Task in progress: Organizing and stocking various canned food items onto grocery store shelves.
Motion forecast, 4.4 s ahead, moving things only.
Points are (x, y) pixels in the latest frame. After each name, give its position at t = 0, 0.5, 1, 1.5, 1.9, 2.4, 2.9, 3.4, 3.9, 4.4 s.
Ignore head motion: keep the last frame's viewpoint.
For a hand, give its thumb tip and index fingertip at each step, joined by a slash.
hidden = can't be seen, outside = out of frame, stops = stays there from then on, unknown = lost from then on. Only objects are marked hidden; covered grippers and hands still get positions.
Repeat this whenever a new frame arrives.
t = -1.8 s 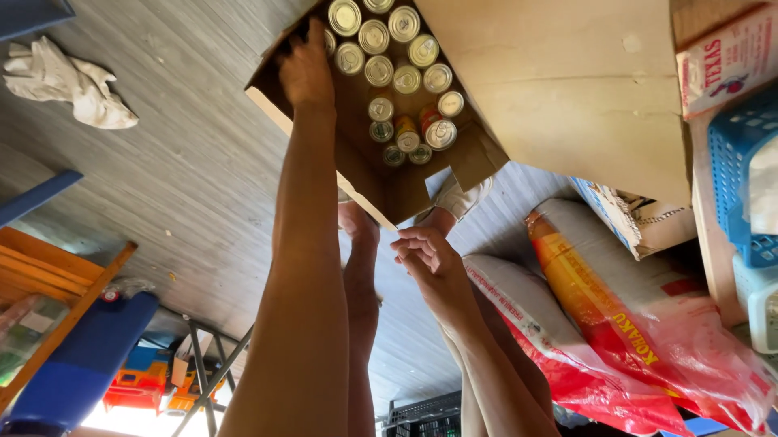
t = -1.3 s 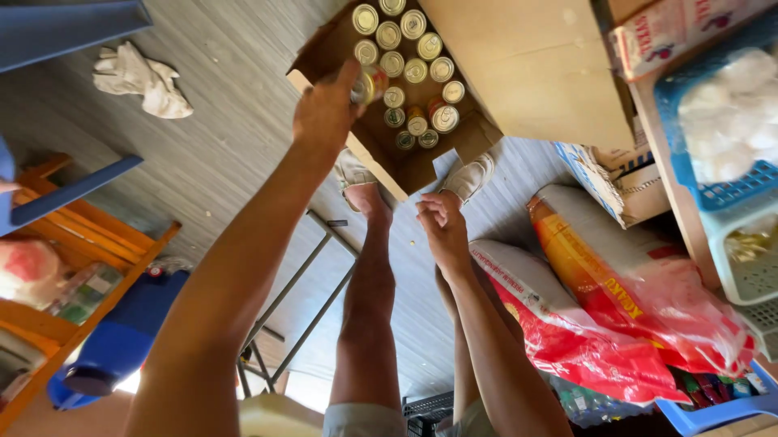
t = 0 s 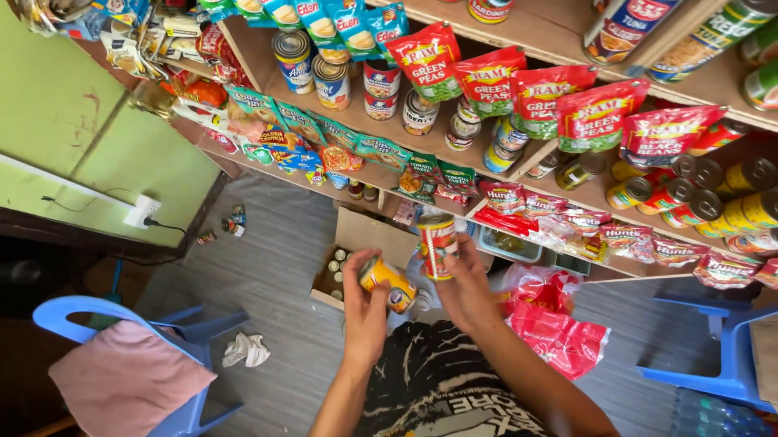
red Family's sardines can: (439, 246) (445, 232) (427, 227) (454, 198) (402, 34) hidden hidden hidden hidden hidden
yellow menudo can: (388, 284) (409, 257) (402, 246) (443, 247) (470, 231) (474, 245) (478, 252) (480, 255) (488, 252) (515, 278)
left hand: (388, 284)/(372, 253) (434, 246)/(426, 207) (421, 234)/(423, 205) (446, 210)/(446, 174) (401, 33)/(408, 15) outside outside outside outside (504, 318)/(526, 233)
right hand: (448, 257)/(445, 238) (463, 247)/(459, 221) (411, 273)/(426, 217) (433, 256)/(456, 207) (455, 253)/(488, 203) (461, 267)/(493, 220) (464, 275)/(497, 227) (465, 276)/(499, 229) (479, 272)/(505, 229) (521, 295)/(517, 255)

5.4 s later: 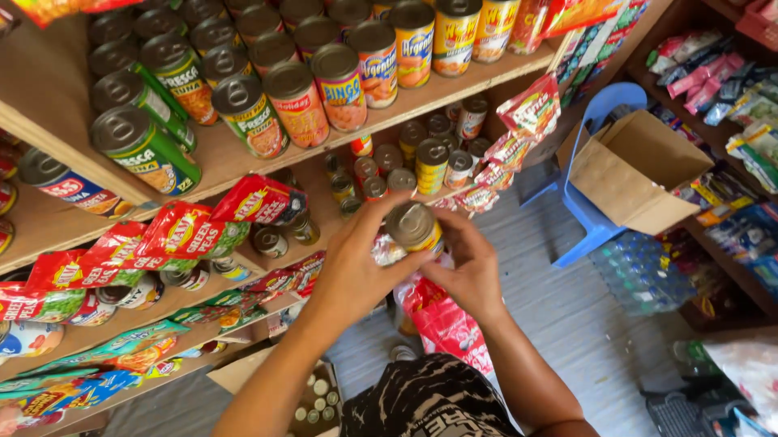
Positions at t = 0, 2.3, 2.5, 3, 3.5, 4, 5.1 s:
left hand: (428, 257)/(407, 191) outside (436, 129)/(410, 54) (339, 400)/(305, 385) outside outside (299, 366)/(284, 372)
right hand: (417, 262)/(432, 211) (449, 250)/(447, 226) (431, 262)/(427, 235) (341, 352)/(323, 331) outside/(258, 434) (262, 422)/(259, 413) (314, 338)/(322, 324)

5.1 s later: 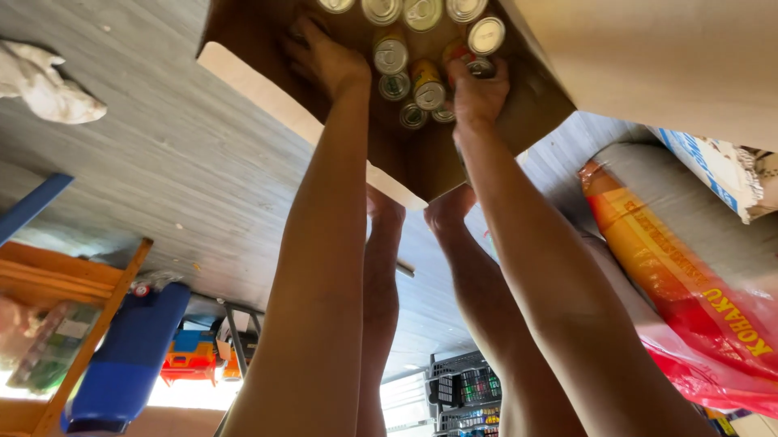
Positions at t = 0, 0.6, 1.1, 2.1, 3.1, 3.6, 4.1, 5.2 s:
short red can: (477, 64) (486, 116) hidden hidden hidden hidden hidden hidden
short red can: (462, 56) (469, 96) hidden hidden hidden hidden hidden hidden
short yellow can with green logo: hidden (350, 54) outside hidden hidden hidden hidden hidden
left hand: (341, 49)/(301, 13) (382, 55)/(315, 44) unknown
right hand: (447, 62)/(484, 54) (456, 111)/(491, 80) unknown

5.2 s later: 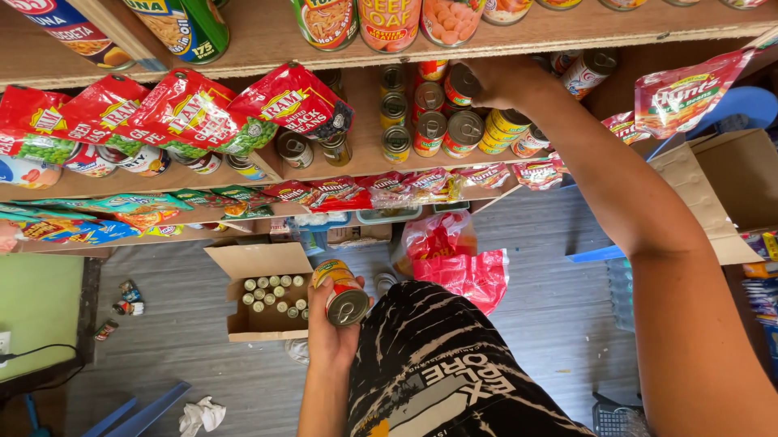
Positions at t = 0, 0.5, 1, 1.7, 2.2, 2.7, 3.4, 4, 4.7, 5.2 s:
short red can: (345, 303) (347, 305) (350, 279) (360, 272) (406, 240) (410, 238) (395, 254) (445, 176) (465, 127) (461, 130)
short yellow can: (338, 288) (339, 290) (333, 270) (332, 260) (344, 269) (378, 291) (389, 307) (398, 311) stops
short yellow can with green logo: (331, 274) (332, 276) (318, 263) (319, 255) (327, 257) (371, 272) (384, 285) (397, 287) (390, 289) (391, 290)
left hand: (327, 281)/(329, 269) (328, 283)/(329, 270) (326, 263)/(314, 255) (324, 258)/(317, 250) (328, 261)/(319, 247) (382, 270)/(372, 255) (404, 281)/(390, 239) (409, 279)/(403, 246) (391, 276)/(390, 253) (395, 278)/(392, 254)
right hand: (475, 108)/(454, 52) (464, 108)/(453, 58) (387, 271)/(379, 226) (368, 298)/(366, 248) (431, 231)/(407, 215) (429, 211)/(402, 217) (411, 261)/(400, 223) (455, 207)/(435, 156) (485, 135)/(453, 109) (480, 125)/(450, 109)

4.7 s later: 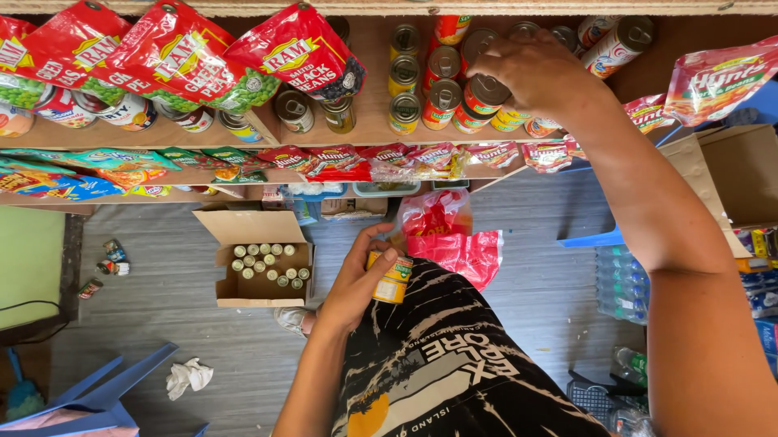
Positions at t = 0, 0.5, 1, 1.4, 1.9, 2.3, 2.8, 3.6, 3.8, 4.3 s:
short yellow can: (390, 289) (392, 290) (389, 291) (387, 291) (378, 246) (391, 242) (403, 233) (386, 235) (383, 232) (344, 244)
short yellow can with green logo: (391, 266) (392, 267) (389, 268) (389, 268) (366, 227) (362, 234) (331, 240) (357, 253) (353, 253) (323, 266)
left hand: (394, 253)/(393, 229) (397, 256)/(395, 230) (395, 257)/(391, 231) (394, 256)/(389, 231) (355, 230)/(360, 216) (376, 247)/(349, 206) (330, 248)/(319, 216) (389, 259)/(373, 206) (393, 263)/(363, 213) (352, 265)/(321, 222)
right hand: (504, 108)/(473, 75) (499, 97)/(469, 75) (500, 110)/(467, 77) (490, 93)/(465, 81) (421, 232)/(419, 189) (384, 273)/(393, 216) (404, 259)/(406, 203) (400, 268)/(391, 210) (402, 269)/(390, 198) (368, 266)/(346, 215)

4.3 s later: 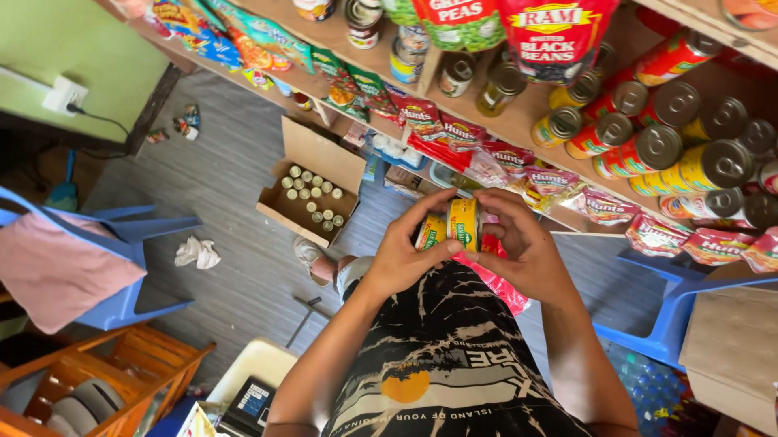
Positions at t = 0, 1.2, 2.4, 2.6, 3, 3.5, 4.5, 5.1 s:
short yellow can: (463, 225) (644, 170) hidden hidden hidden hidden hidden (691, 147)
short yellow can with green logo: (432, 233) (430, 216) (471, 202) (470, 201) (469, 193) (520, 190) (539, 205) (550, 206)
left hand: (459, 247)/(452, 193) (460, 230)/(449, 188) (471, 204)/(475, 180) (471, 202)/(474, 178) (468, 189)/(476, 168) (520, 194)/(522, 162) (539, 221)/(537, 185) (547, 229)/(548, 185)
right hand: (472, 256)/(484, 200) (627, 202)/(671, 151) outside (772, 136)/(777, 112) (727, 155)/(727, 169) (729, 154)/(734, 137) (717, 154)/(766, 105) (709, 156)/(746, 120)

